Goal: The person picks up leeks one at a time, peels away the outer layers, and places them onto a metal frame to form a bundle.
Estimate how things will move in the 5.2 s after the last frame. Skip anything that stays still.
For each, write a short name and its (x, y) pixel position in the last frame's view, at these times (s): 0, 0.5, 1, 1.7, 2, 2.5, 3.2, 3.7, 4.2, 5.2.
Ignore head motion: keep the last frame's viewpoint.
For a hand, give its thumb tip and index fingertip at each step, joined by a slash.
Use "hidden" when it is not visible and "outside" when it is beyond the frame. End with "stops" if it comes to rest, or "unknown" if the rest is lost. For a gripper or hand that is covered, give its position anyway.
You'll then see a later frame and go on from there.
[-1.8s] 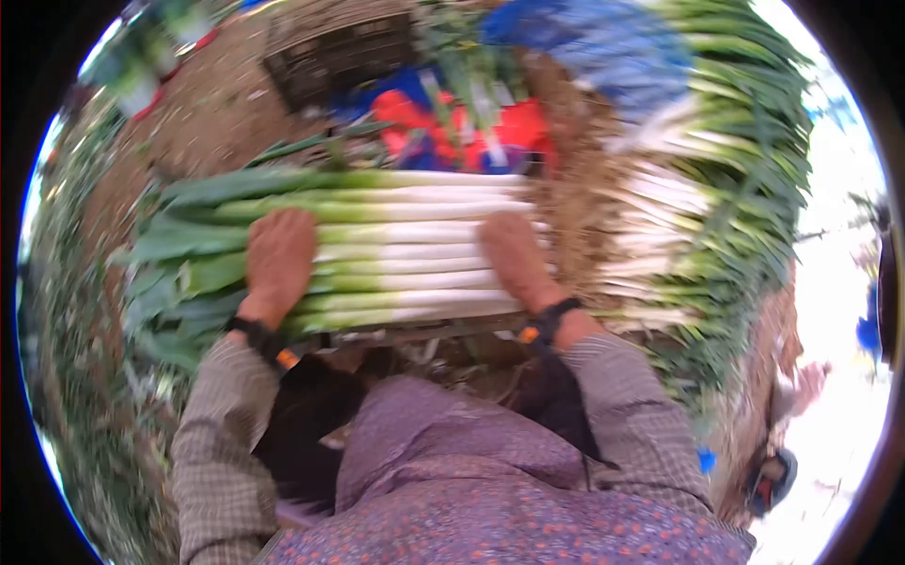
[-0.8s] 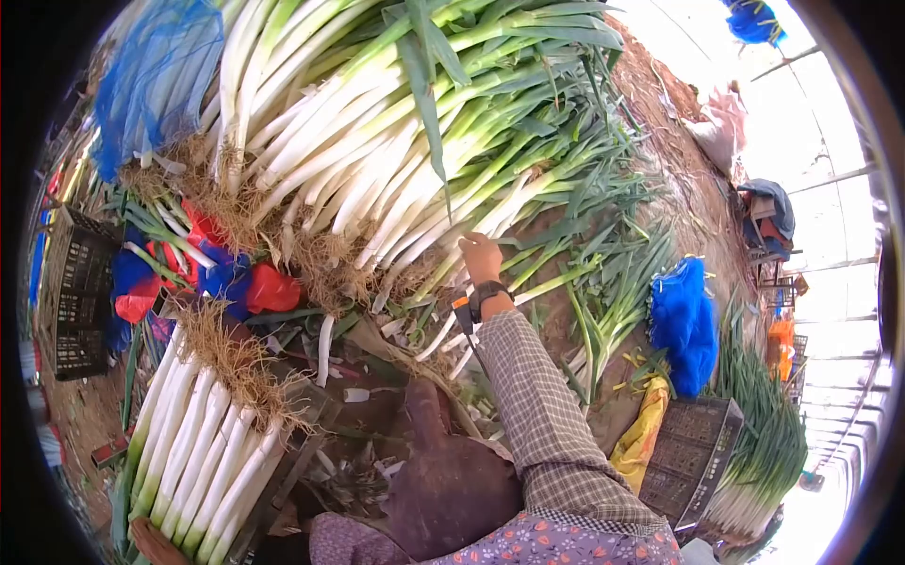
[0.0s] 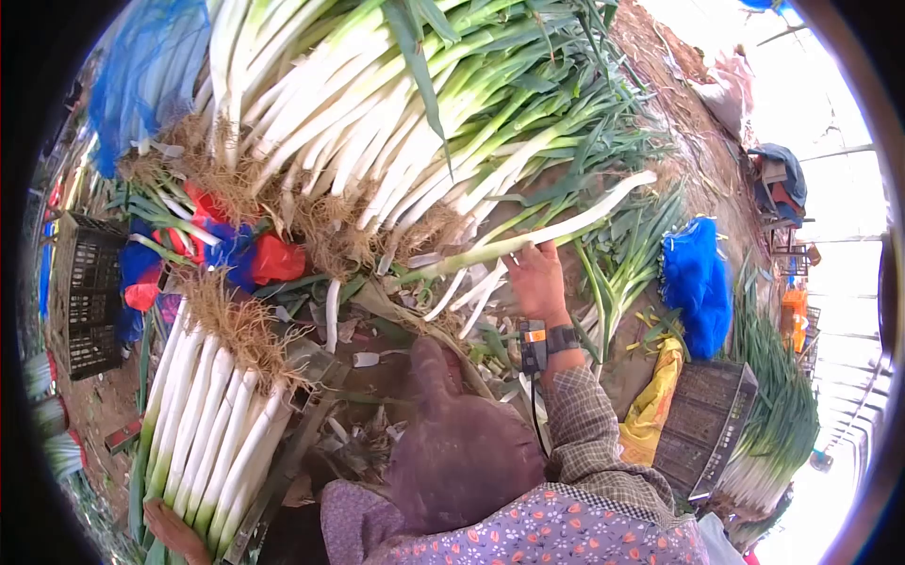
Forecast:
thin curved leek: (534, 237) (502, 233) (571, 175) stops
thick leek with long leaves: hidden (493, 176) (511, 169) (524, 138) hidden (158, 442) (169, 418) (171, 426) (173, 399) (173, 399)
left hand: (165, 509)/(152, 497) (168, 511)/(154, 499) (172, 519)/(154, 504) (164, 505)/(159, 501) (164, 515)/(162, 514) (172, 531)/(163, 527) (151, 517)/(148, 513) (140, 527)/(134, 515) (154, 520)/(148, 518) (159, 519)/(156, 521)
right hand: (525, 244)/(530, 230) (548, 246)/(535, 239) (484, 190)/(486, 190) (543, 124)/(519, 115) unknown

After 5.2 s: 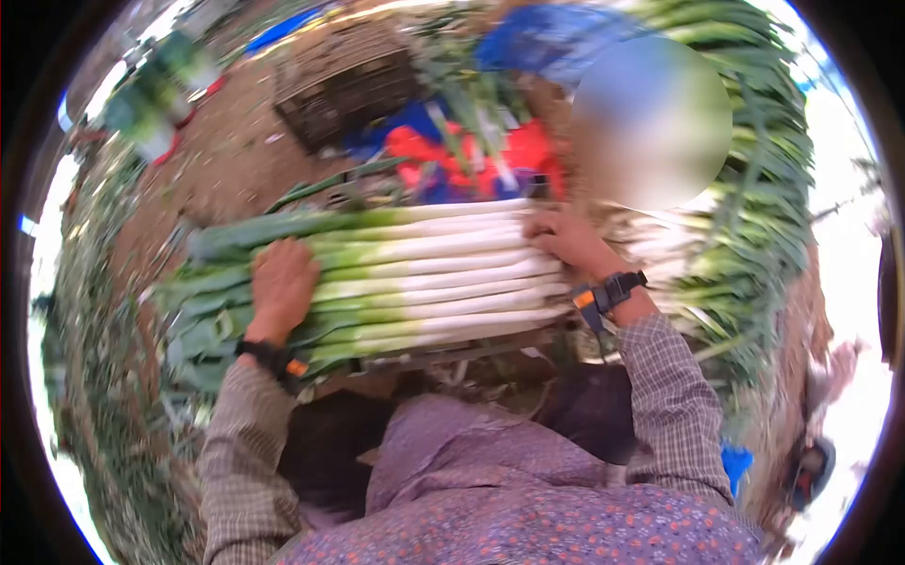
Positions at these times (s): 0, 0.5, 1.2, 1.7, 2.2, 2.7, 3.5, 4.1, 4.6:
long leek with drooping leaves: hidden (698, 342) (709, 338) (697, 368) (701, 379) (721, 421) (671, 544) hidden outside
left hand: (311, 266)/(301, 263) (305, 257)/(296, 251) (324, 256)/(299, 237) (297, 253)/(287, 247) (298, 250)/(288, 238) (288, 225)/(286, 219) outside unknown
right hand: (538, 237)/(529, 226) (695, 335)/(694, 333) (685, 351)/(680, 348) (656, 415)/(672, 410) (649, 434)/(673, 427) (688, 489)/(708, 476) outside outside outside

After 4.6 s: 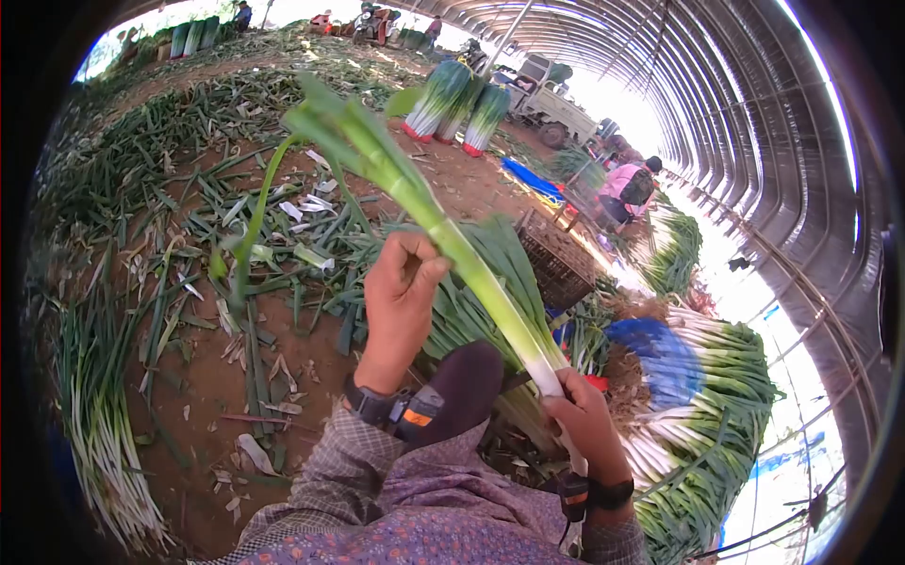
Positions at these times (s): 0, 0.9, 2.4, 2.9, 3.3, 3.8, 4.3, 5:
long leek with drooping leaves: (477, 275) (416, 302) (429, 304) (406, 340) (416, 339) (413, 348) (419, 349) (377, 350)
left hand: (445, 265)/(431, 261) (385, 276)/(374, 271) (390, 420)/(403, 411) (372, 317)/(376, 318) (383, 324)/(383, 330) (382, 325)/(383, 329) (393, 340)/(392, 338) (312, 306)/(338, 310)
right hand: (548, 399)/(544, 391) (487, 389)/(476, 360) (477, 367)/(470, 350) (478, 407)/(468, 383) (487, 404)/(480, 375) (476, 414)/(469, 384) (477, 403)/(478, 376) (453, 392)/(441, 353)

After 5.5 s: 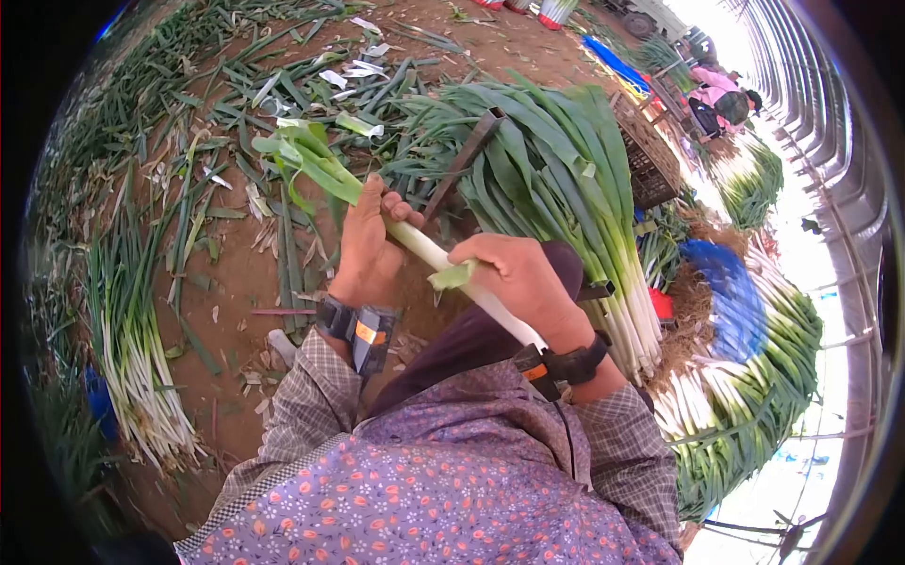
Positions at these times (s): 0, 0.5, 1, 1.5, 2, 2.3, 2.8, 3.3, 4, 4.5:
long leek with drooping leaves: (427, 250) (418, 259) (412, 249) (413, 223) (450, 213) (434, 224) (451, 223) (472, 254) (501, 277) (506, 291)
pale strip of leek skin: (452, 275) (599, 290) (733, 375) hidden hidden hidden hidden hidden hidden hidden
left hand: (375, 176)/(380, 191) (316, 182)/(323, 197) (283, 182)/(296, 195) (305, 170)/(355, 178) (381, 181)/(407, 167) (392, 213)/(400, 178) (430, 269)/(438, 262) (376, 202)/(392, 216) (425, 217)/(442, 236) (447, 229)/(461, 245)
right hand: (469, 276)/(458, 263) (628, 281)/(619, 271) (747, 359)/(745, 353) (535, 331)/(518, 303) (576, 312)/(569, 265) (568, 317)/(561, 270) (590, 317)/(584, 271) (535, 299)/(543, 270) (552, 292)/(561, 286) (548, 308)/(555, 306)

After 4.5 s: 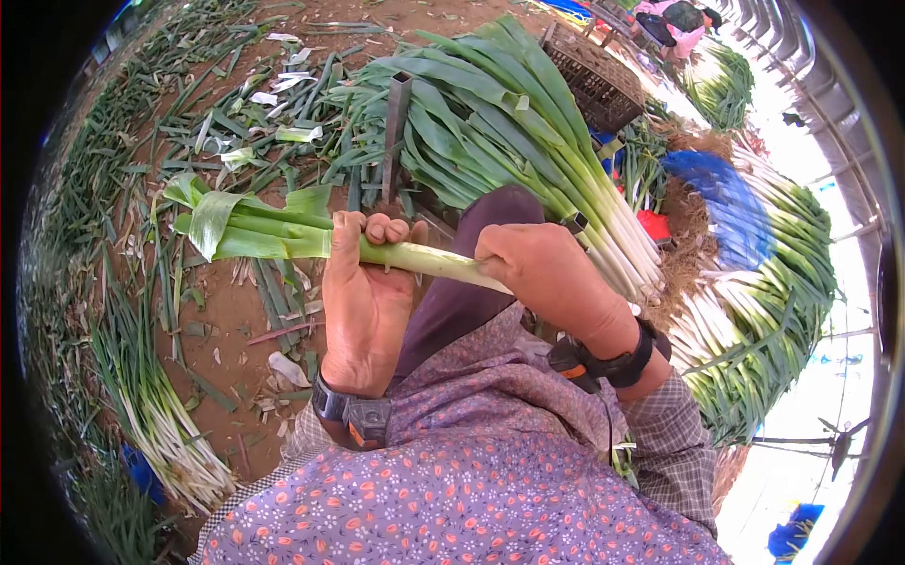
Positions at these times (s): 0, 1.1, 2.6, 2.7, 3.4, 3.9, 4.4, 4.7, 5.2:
long leek with drooping leaves: (427, 260) (431, 251) (417, 239) (436, 239) (505, 253) (527, 285) (483, 276) (487, 296) (499, 175)
thin strip of leek skin: hidden (704, 276) (743, 370) (752, 224) hidden hidden hidden hidden hidden
left hand: (338, 217)/(360, 228) (320, 203)/(331, 219) (287, 198)/(300, 215) (314, 188)/(331, 208) (385, 260)/(404, 270) (319, 269)/(361, 267) (269, 306)/(301, 286) (293, 292)/(331, 270) (263, 91)/(292, 93)
right hand: (487, 264)/(496, 260) (668, 270)/(668, 261) (749, 355)/(748, 354) (743, 276)/(761, 251) (639, 306)/(628, 275) (685, 324)/(658, 281) (662, 334)/(643, 293) (640, 348)/(622, 316) (694, 258)/(687, 231)

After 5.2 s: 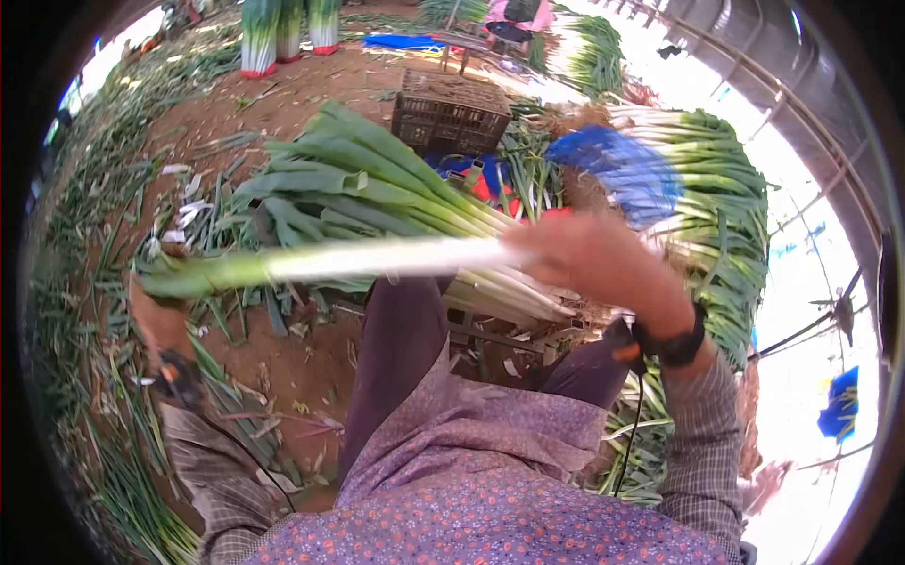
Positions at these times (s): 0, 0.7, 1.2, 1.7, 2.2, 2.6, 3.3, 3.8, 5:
long leek with drooping leaves: (361, 258) (438, 172) (452, 212) (458, 223) stops
left hand: (150, 267)/(171, 259) (448, 192)/(447, 177) (448, 183)/(445, 174) (454, 190)/(448, 186) (454, 191)/(451, 189) (449, 191)/(449, 188) (417, 178)/(408, 171) (384, 177)/(389, 165) (383, 174)/(385, 162)
right hand: (533, 267)/(515, 246) (526, 204)/(521, 190) (549, 244)/(542, 232) (592, 241)/(588, 236) (564, 252)/(563, 252) (532, 245)/(533, 240) (605, 431)/(603, 433) (605, 430)/(608, 430) (630, 365)/(627, 376)

